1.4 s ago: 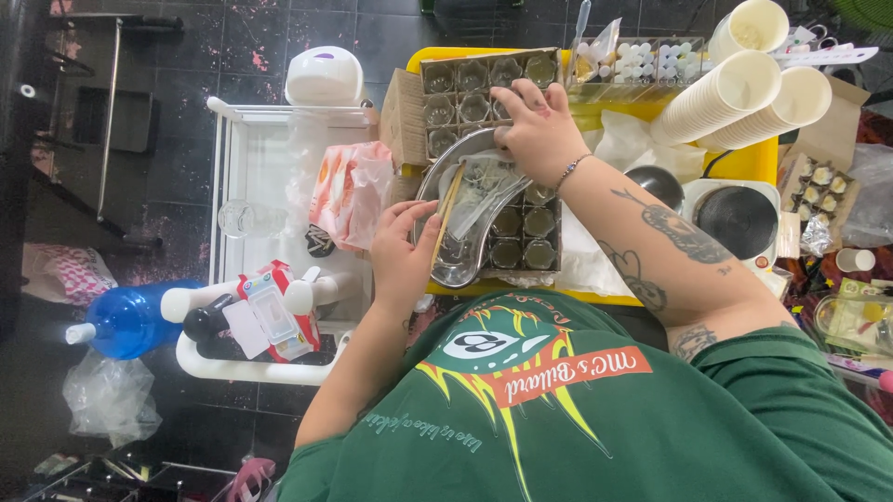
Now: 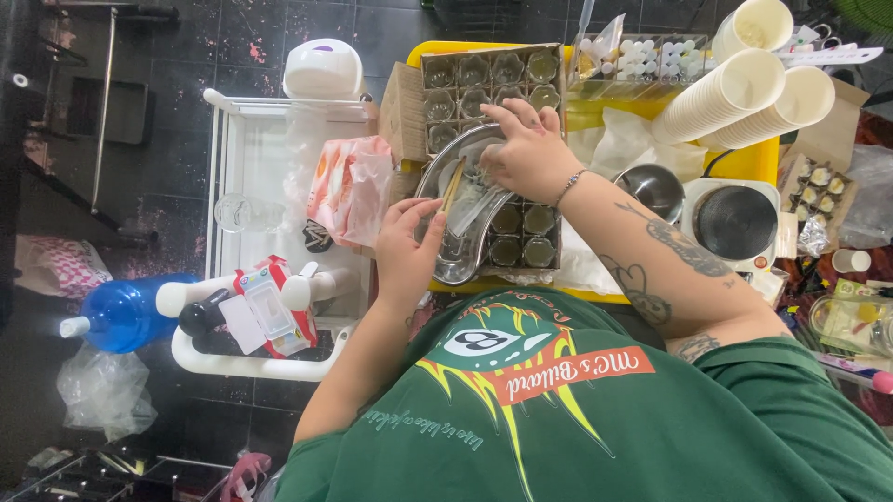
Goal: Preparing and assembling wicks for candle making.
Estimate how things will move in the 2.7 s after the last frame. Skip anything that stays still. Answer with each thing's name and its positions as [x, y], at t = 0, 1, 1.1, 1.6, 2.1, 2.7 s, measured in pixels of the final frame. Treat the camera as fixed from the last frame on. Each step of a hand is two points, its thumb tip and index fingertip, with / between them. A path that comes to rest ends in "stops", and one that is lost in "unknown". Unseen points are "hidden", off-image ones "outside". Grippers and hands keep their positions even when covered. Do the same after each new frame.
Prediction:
white candle wick: hidden hidden hidden hidden [473, 163] [505, 197]
left hand: [443, 216]/[439, 203] [442, 218]/[438, 205] [442, 218]/[438, 205] [442, 218]/[438, 205] [454, 204]/[450, 189] [506, 205]/[506, 202]
right hand: [494, 182]/[487, 171] [482, 190]/[477, 178] [480, 192]/[478, 178] [478, 181]/[479, 172] [485, 163]/[490, 156] [516, 192]/[517, 180]

